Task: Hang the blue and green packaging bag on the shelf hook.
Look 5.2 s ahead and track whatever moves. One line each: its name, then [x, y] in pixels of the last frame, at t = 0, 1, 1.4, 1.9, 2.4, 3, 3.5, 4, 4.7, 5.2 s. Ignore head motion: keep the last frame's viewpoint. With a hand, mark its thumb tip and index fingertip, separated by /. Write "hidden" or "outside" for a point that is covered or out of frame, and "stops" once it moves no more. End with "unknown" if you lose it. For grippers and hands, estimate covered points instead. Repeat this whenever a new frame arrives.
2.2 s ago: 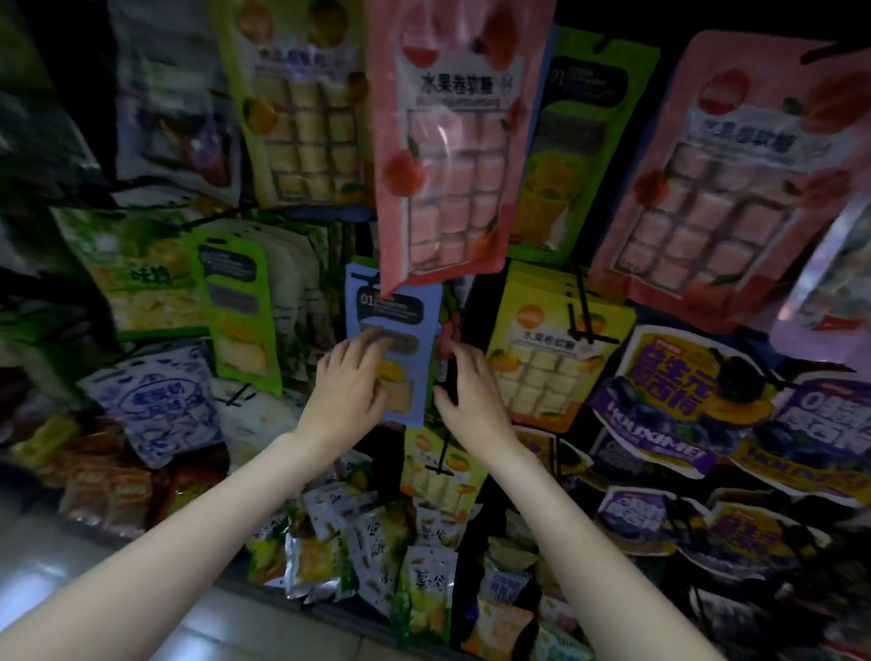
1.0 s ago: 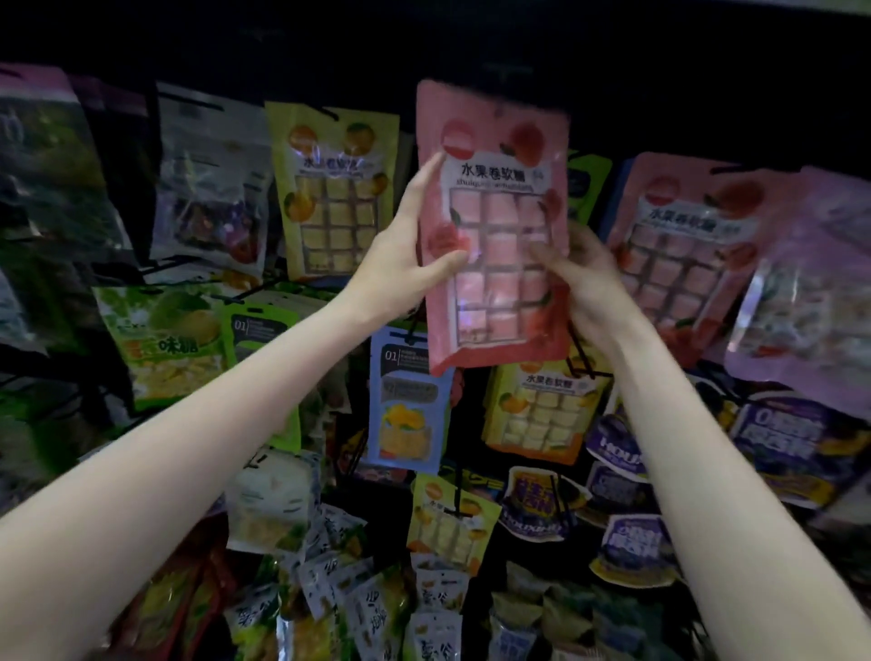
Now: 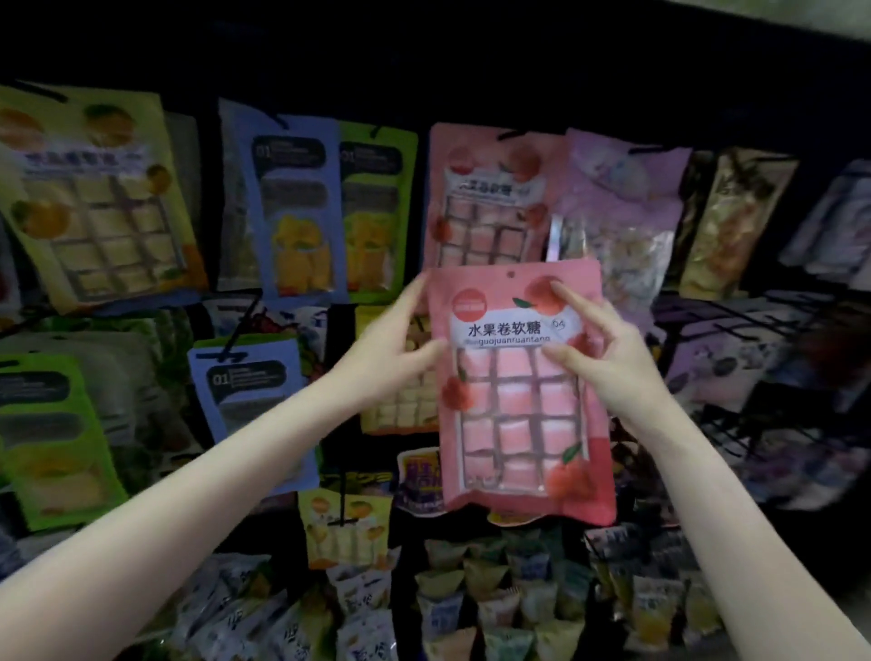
pink peach candy bag: [520, 391] [567, 312] [576, 302] [516, 300] [463, 361] [575, 491] [527, 445] [518, 470] [426, 440] [414, 392]
pink peach candy bag: [490, 204] [479, 226] [467, 227] stops
left hand: [452, 334]/[435, 256] [451, 278]/[428, 238] [511, 299]/[539, 232] [444, 322]/[427, 253] [367, 358]/[348, 304] [436, 423]/[441, 367] [492, 397]/[509, 354] [500, 375]/[499, 361] [402, 353]/[401, 344] [393, 402]/[392, 367]
right hand: [538, 347]/[547, 281] [586, 253]/[604, 187] [592, 239]/[610, 175] [538, 242]/[551, 166] [477, 305]/[469, 236] [571, 450]/[552, 379] [569, 412]/[591, 357] [552, 422]/[556, 372] [457, 396]/[456, 350] [558, 389]/[567, 371]

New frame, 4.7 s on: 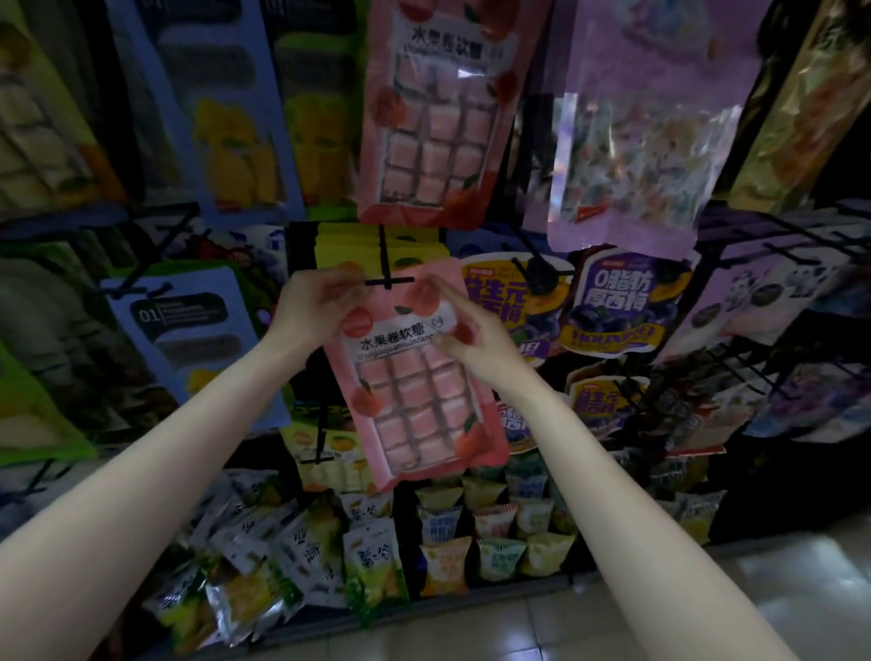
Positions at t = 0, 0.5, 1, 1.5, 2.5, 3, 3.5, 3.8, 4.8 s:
pink peach candy bag: [412, 375] [398, 324] [369, 321] [359, 360] stops
purple and yellow prune pouch: [514, 300] [514, 300] [569, 344] [633, 449] [662, 499] [655, 434] [640, 427] [642, 419] [642, 419]
purple prune pouch with white lettering: [626, 303] [626, 303] [626, 303] [626, 303] [626, 303] [626, 303] [626, 303] [626, 303] [704, 462]
left hand: [363, 284]/[365, 272] [352, 343]/[350, 301] [424, 355]/[414, 324] [521, 423]/[524, 412] [629, 449]/[620, 452] [630, 411]/[620, 411] [611, 406]/[602, 394] [599, 396]/[594, 375] [651, 428]/[642, 385]
right hand: [431, 336]/[432, 280] [557, 326]/[571, 304] [549, 314]/[550, 304] [607, 415]/[595, 403] [671, 474]/[654, 463] [668, 419]/[645, 412] [659, 422]/[636, 401] [700, 363]/[690, 343] [715, 423]/[715, 374]

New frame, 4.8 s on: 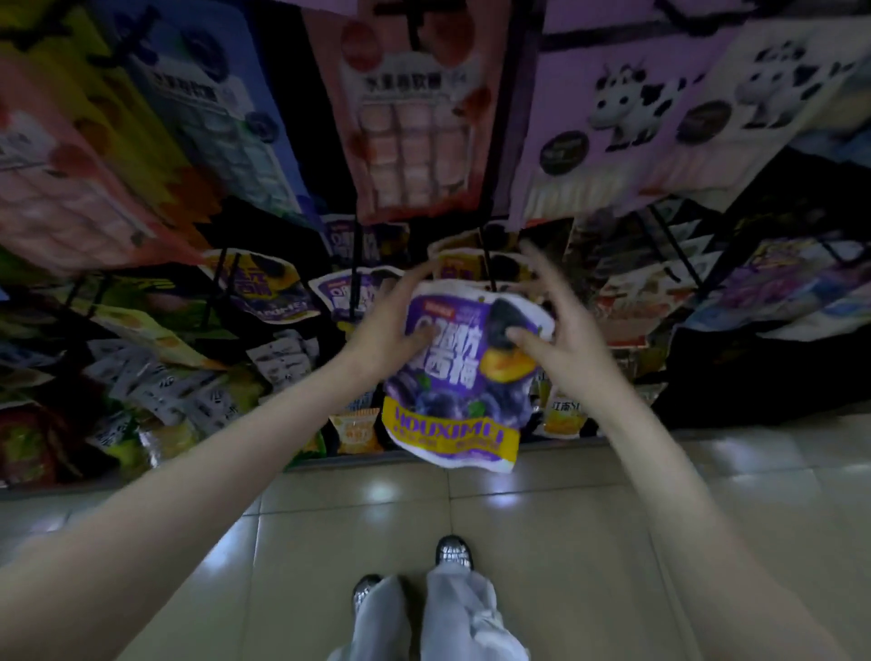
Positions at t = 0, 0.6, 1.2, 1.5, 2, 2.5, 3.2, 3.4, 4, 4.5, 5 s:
pink peach candy bag: [68, 198] [68, 198] [68, 198] [68, 198] [68, 198] [68, 198] [68, 198] [68, 198] [68, 198] [105, 218] [360, 300]
purple prune pouch with white lettering: [463, 375] [481, 350] [434, 387] [361, 353] [367, 350] [367, 321] stops
pink peach candy bag: [412, 109] [412, 109] [412, 109] [412, 109] [412, 109] [412, 109] [398, 78] [401, 88] [348, 110] stops
left hand: [441, 323]/[440, 264] [430, 330]/[481, 291] [379, 385]/[430, 325] [311, 361]/[335, 317] [312, 346]/[338, 293] [284, 275]/[301, 220] [276, 248]/[291, 186] [270, 245]/[284, 180] outside outside [184, 227]/[229, 183]
right hand: [498, 322]/[514, 251] [524, 328]/[506, 308] [473, 359]/[449, 332] [396, 325]/[368, 298] [389, 325]/[368, 291] [431, 241]/[433, 200] [369, 160]/[360, 162] [405, 145]/[416, 147] [51, 203]/[84, 146] outside [367, 208]/[371, 176]

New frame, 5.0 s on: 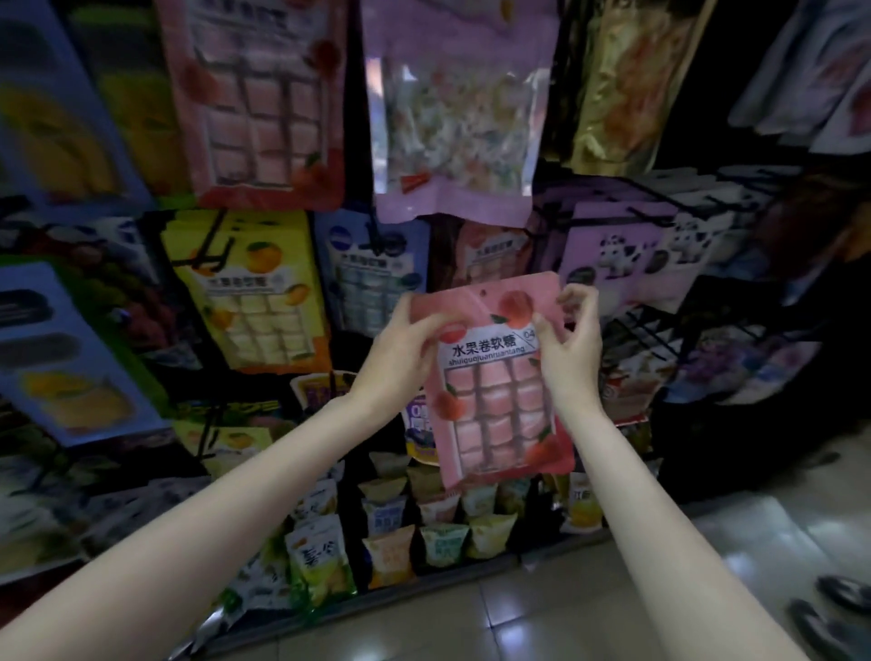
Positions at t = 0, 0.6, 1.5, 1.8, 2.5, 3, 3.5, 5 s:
pink peach candy bag: [495, 382] [535, 317] [505, 293] stops
pink peach candy bag: [261, 95] [261, 95] [261, 95] [261, 95] [218, 70] [294, 81] [280, 82] [523, 336]
left hand: [429, 336]/[463, 309] [500, 292]/[521, 243] [402, 269]/[404, 249] [314, 246]/[319, 209] [72, 170]/[65, 96] [239, 174]/[170, 31] [250, 189]/[167, 44] [556, 296]/[500, 236]
right hand: [538, 316]/[552, 299] [582, 258]/[563, 234] [527, 159]/[546, 114] [427, 142]/[443, 70] [254, 73]/[267, 7] [416, 107]/[403, 28] [319, 45]/outside [581, 289]/[579, 228]

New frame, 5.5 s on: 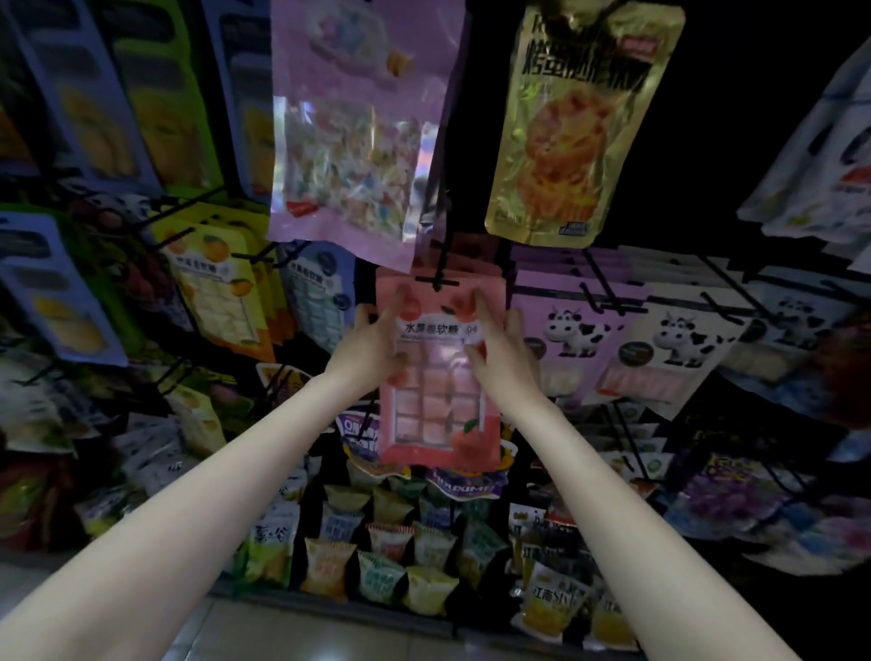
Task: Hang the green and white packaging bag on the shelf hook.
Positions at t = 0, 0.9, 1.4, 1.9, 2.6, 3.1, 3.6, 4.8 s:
pink peach candy bag: [440, 371] [433, 338] stops
yellow fruit candy bag: [197, 418] [197, 418] [197, 418] [197, 418] [189, 411] [157, 462] [115, 352] [180, 286]
left hand: [409, 353]/[402, 283] [243, 410]/[248, 383] [65, 349]/[84, 312] outside/[4, 246] [33, 402]/[60, 364] outside/[26, 358] [39, 304]/[61, 272] [124, 264]/[152, 224]
right hand: [470, 343]/[477, 286] [390, 416]/[390, 376] [188, 347]/[225, 307] [187, 274]/[247, 240] [167, 405]/[189, 380] [136, 432]/[148, 433] [118, 294]/[131, 284] [217, 321]/[202, 252]

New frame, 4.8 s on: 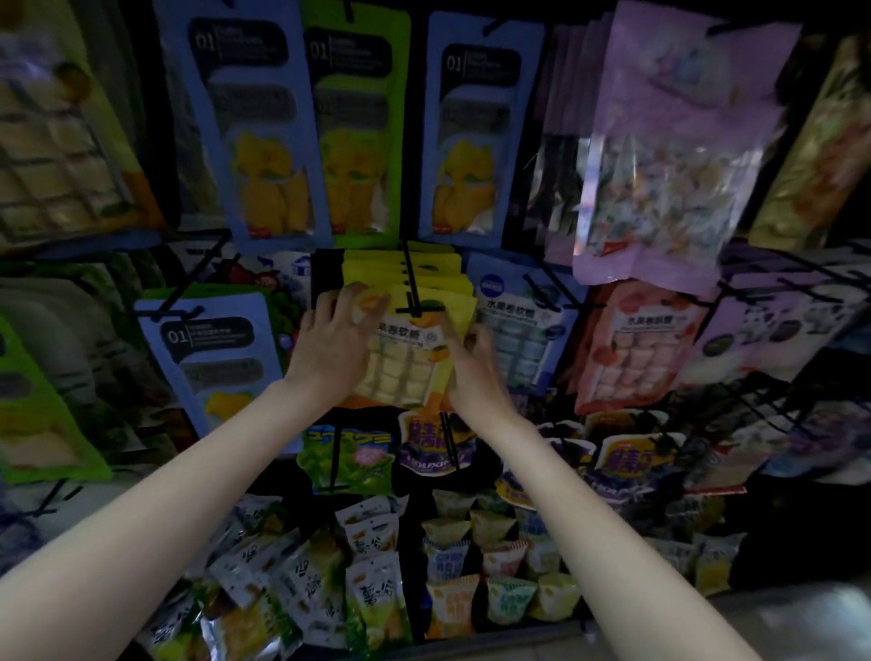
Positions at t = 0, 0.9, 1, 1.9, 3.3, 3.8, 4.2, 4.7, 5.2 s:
blue dried mango bag: [220, 371] [228, 380] [225, 380] [273, 404] [533, 188] [518, 194] [480, 143] stops
blue dried mango bag: [255, 129] [255, 129] [255, 129] [255, 129] [255, 129] [255, 129] [255, 129] [272, 142] [192, 150]
left hand: [355, 335]/[384, 285] [117, 357]/[146, 319] [104, 358]/[131, 317] [90, 341]/[113, 276] [521, 91]/outside [507, 96]/outside [298, 128]/[282, 53] [202, 110]/[187, 67] [78, 85]/[92, 93]
right hand: [456, 379]/[437, 307] [232, 356]/[225, 291] [231, 343]/[238, 279] [235, 314]/[253, 328] [569, 81]/[589, 9] [550, 86]/[565, 19] [453, 137]/[461, 60] [263, 149]/[281, 81] [170, 112]/outside

